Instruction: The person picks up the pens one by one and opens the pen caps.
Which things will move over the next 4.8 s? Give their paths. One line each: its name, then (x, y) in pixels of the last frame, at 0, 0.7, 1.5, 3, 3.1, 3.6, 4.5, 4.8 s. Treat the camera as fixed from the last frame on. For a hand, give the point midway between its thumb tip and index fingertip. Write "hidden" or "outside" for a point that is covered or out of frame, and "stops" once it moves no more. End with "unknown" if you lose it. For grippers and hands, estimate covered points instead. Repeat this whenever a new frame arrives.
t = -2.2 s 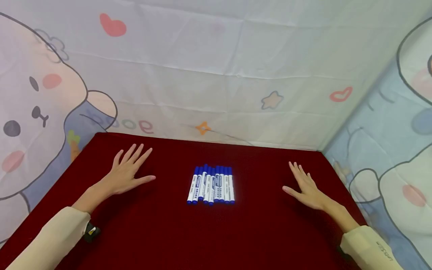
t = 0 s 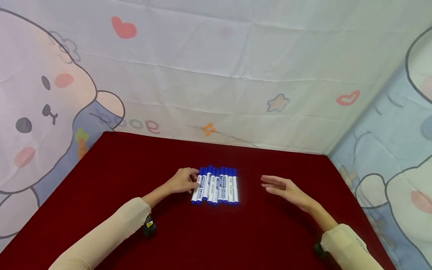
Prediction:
white marker with blue ends: (197, 187) (189, 181) (192, 180) (213, 188) (213, 187) (213, 188) (201, 173) (201, 173)
blue marker cap: (201, 171) (199, 167) (206, 174) (230, 189) (229, 189) (228, 188) (248, 172) (247, 173)
left hand: (198, 175) (196, 172) (196, 177) (218, 186) (218, 187) (217, 184) (205, 171) (203, 171)
right hand: (261, 180) (262, 181) (259, 182) (224, 189) (224, 189) (225, 188) (243, 173) (242, 173)

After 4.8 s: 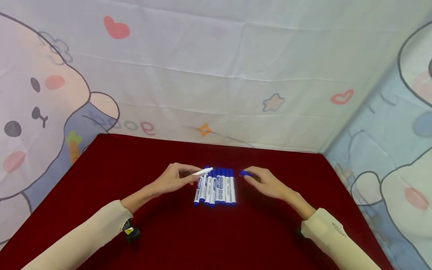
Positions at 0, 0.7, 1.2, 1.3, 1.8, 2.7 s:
white marker with blue ends: (198, 174) (183, 168) (176, 162) (174, 160) (171, 160) (168, 162)
blue marker cap: (244, 173) (249, 175) (254, 171) (255, 170) (260, 166) (256, 171)
left hand: (200, 172) (188, 162) (181, 156) (180, 155) (177, 153) (173, 156)
right hand: (239, 174) (244, 176) (249, 172) (251, 171) (255, 167) (252, 172)

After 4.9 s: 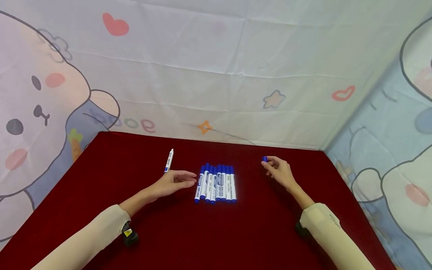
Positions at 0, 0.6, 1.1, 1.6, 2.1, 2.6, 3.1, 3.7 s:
right hand: (259, 159) (262, 157) (261, 157) (262, 157) (255, 158) (240, 172) (240, 179) unknown

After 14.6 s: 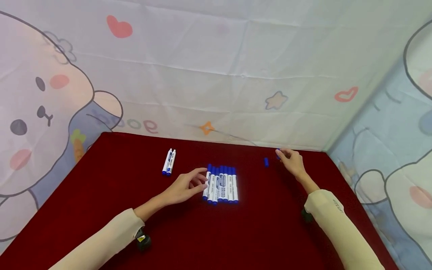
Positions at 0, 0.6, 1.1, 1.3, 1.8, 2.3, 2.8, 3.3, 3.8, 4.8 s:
blue marker cap: (278, 151) (271, 160) stops
right hand: (271, 150) (266, 157) (266, 157) (267, 157) (262, 159) (245, 172) (243, 177) stops

